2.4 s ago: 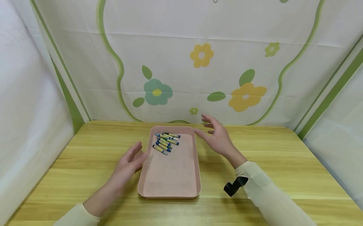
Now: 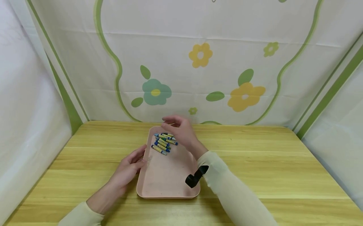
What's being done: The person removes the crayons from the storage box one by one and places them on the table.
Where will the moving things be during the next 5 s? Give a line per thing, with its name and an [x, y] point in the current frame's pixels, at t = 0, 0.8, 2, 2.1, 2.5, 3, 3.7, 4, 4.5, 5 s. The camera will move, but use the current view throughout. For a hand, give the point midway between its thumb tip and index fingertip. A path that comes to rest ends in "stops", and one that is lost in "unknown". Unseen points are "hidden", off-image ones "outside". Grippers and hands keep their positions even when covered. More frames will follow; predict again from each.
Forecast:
green crayon with yellow wrapper: [171, 141] hidden [168, 140] [167, 140] [168, 140] [168, 140] [167, 138] [166, 137] [167, 135] [169, 133]
right hand: [161, 122] [159, 132] [167, 139] [167, 140] [168, 141] [169, 143] [168, 140] [167, 138] [168, 136] [170, 134]

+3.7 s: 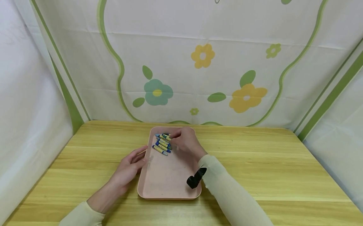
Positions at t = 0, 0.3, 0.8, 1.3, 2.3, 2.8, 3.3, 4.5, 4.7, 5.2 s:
green crayon with yellow wrapper: [168, 138] [168, 137] [168, 135] [171, 134] [189, 130] [200, 130] [208, 130] [209, 138] stops
right hand: [169, 140] [169, 138] [169, 136] [171, 135] [190, 131] [203, 131] [211, 131] [210, 138] stops

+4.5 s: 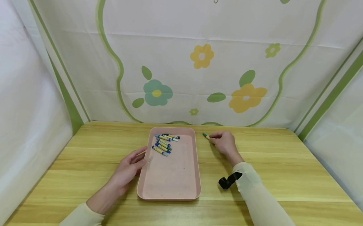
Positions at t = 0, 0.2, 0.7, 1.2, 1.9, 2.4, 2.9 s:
right hand: [210, 138] [210, 139] [209, 138] [210, 135] [202, 125] [194, 122] [184, 122]

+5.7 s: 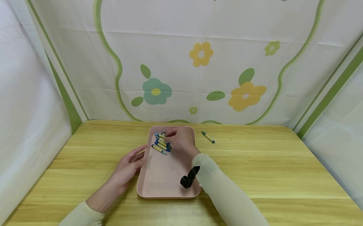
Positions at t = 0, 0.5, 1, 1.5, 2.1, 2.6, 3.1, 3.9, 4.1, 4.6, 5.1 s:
gray-blue crayon with yellow wrapper: [162, 141] [162, 141] [163, 141] [163, 141] [163, 139] [166, 134] [175, 131] [193, 130] [198, 130] [207, 128] [211, 128]
right hand: [163, 139] [163, 141] [163, 142] [164, 143] [164, 140] [167, 134] [176, 133] [194, 132] [199, 131] [211, 130] [214, 130]

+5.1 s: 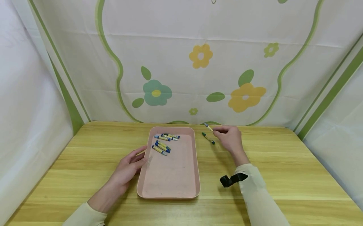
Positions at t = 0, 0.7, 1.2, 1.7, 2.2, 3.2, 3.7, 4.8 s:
gray-blue crayon with yellow wrapper: [210, 129] [211, 132] [211, 135] stops
right hand: [214, 130] [214, 133] [214, 137] [214, 138] [214, 138] [203, 125] [193, 125] [174, 128]

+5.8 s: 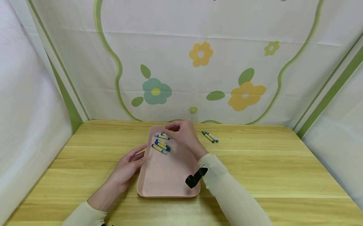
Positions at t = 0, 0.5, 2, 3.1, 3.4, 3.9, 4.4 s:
blue crayon with yellow wrapper: [163, 143] [163, 143] [162, 142] [165, 136] [166, 134] [173, 132] [185, 130]
right hand: [164, 131] [163, 139] [163, 143] [165, 138] [168, 136] [174, 134] [186, 132]

